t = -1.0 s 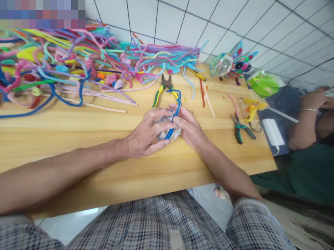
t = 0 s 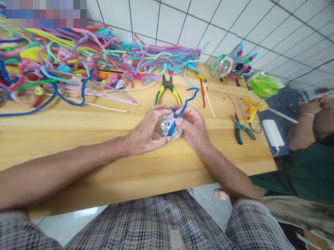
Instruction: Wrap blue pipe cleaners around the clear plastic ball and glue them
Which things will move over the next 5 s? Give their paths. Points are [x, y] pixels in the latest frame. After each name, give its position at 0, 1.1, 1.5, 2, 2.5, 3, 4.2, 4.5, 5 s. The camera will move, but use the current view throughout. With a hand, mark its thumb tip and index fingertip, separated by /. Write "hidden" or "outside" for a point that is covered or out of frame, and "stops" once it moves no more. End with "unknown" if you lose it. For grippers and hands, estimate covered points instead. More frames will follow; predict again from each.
right hand: [173, 119]/[176, 115] [186, 109]/[186, 109] [185, 110]/[186, 105] [188, 109]/[190, 109] [186, 111]/[190, 109] [192, 111]/[188, 114] [184, 113]/[184, 120] [183, 120]/[178, 117] [175, 120]/[177, 118]

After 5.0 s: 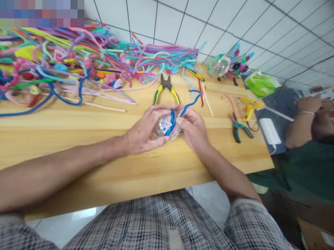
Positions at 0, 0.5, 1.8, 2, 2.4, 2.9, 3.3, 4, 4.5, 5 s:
left hand: [167, 137]/[173, 114] [166, 140]/[175, 117] [166, 142]/[177, 113] [170, 139]/[172, 105] [167, 135]/[175, 112] [172, 135]/[175, 111] [170, 136]/[176, 113] [169, 135]/[174, 113] [168, 136]/[174, 115] [169, 137]/[173, 117]
right hand: [174, 119]/[176, 117] [171, 123]/[174, 116] [173, 119]/[178, 116] [170, 121]/[175, 118] [170, 122]/[174, 118] [168, 123]/[174, 121] [169, 122]/[174, 122] [172, 121]/[173, 122] [173, 124]/[175, 125] [176, 123]/[174, 130]

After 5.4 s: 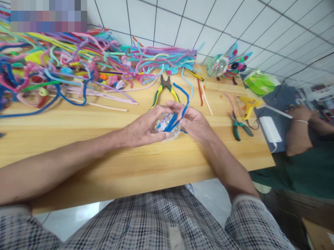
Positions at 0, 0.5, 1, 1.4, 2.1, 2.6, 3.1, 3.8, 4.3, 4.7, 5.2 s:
left hand: [167, 135]/[174, 116] [168, 134]/[172, 116] [167, 134]/[172, 117] [168, 136]/[173, 117] [169, 136]/[173, 117] [170, 138]/[175, 119] [167, 139]/[180, 129] [166, 136]/[178, 124] [166, 137]/[179, 125] [167, 137]/[176, 112] [167, 137]/[175, 115]
right hand: [177, 122]/[175, 119] [181, 119]/[174, 115] [180, 120]/[177, 118] [180, 117]/[177, 117] [179, 118]/[181, 118] [177, 120]/[179, 119] [176, 121]/[177, 116] [178, 116]/[178, 115] [176, 115]/[174, 113] stops

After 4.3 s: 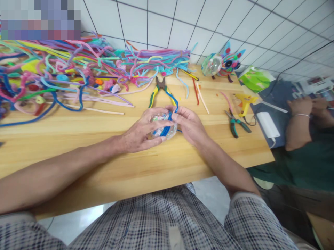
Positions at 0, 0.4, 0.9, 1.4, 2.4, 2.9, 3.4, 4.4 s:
left hand: [162, 137]/[174, 125] [164, 138]/[170, 113] [163, 138]/[169, 115] [167, 135]/[168, 110] [165, 133]/[166, 116] [166, 134]/[167, 115] [165, 131]/[164, 116] [166, 136]/[167, 117]
right hand: [170, 116]/[169, 113] [171, 113]/[168, 112] [169, 114]/[169, 113] [168, 117]/[168, 111] [171, 124]/[171, 121] [168, 121]/[169, 120] [170, 125]/[169, 120] [169, 123]/[173, 121]

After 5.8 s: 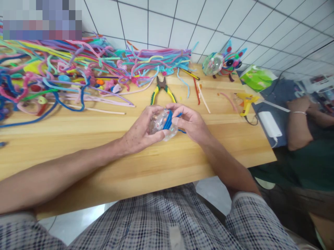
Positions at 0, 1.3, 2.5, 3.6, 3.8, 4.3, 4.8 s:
right hand: [171, 121]/[173, 119] [166, 121]/[170, 121] [169, 123]/[172, 125] [167, 120]/[167, 109] [166, 121]/[168, 109] [166, 122]/[167, 111] [162, 124]/[168, 111]

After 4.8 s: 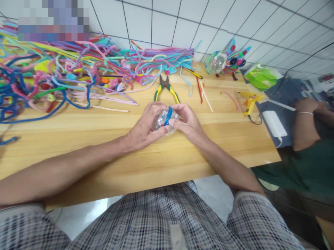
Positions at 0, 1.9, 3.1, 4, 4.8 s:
clear plastic ball: [166, 120] [157, 111] [142, 83] [163, 118] [162, 116]
blue pipe cleaner: [169, 117] [153, 108] [127, 96] [162, 115] [164, 113]
left hand: [170, 128]/[171, 112] [158, 113]/[154, 96] [130, 59]/[147, 68] [163, 125]/[162, 106] [168, 127]/[164, 105]
right hand: [165, 121]/[170, 109] [250, 179]/[246, 178] [237, 173]/[209, 162] [188, 104]/[188, 95] [165, 125]/[165, 104]

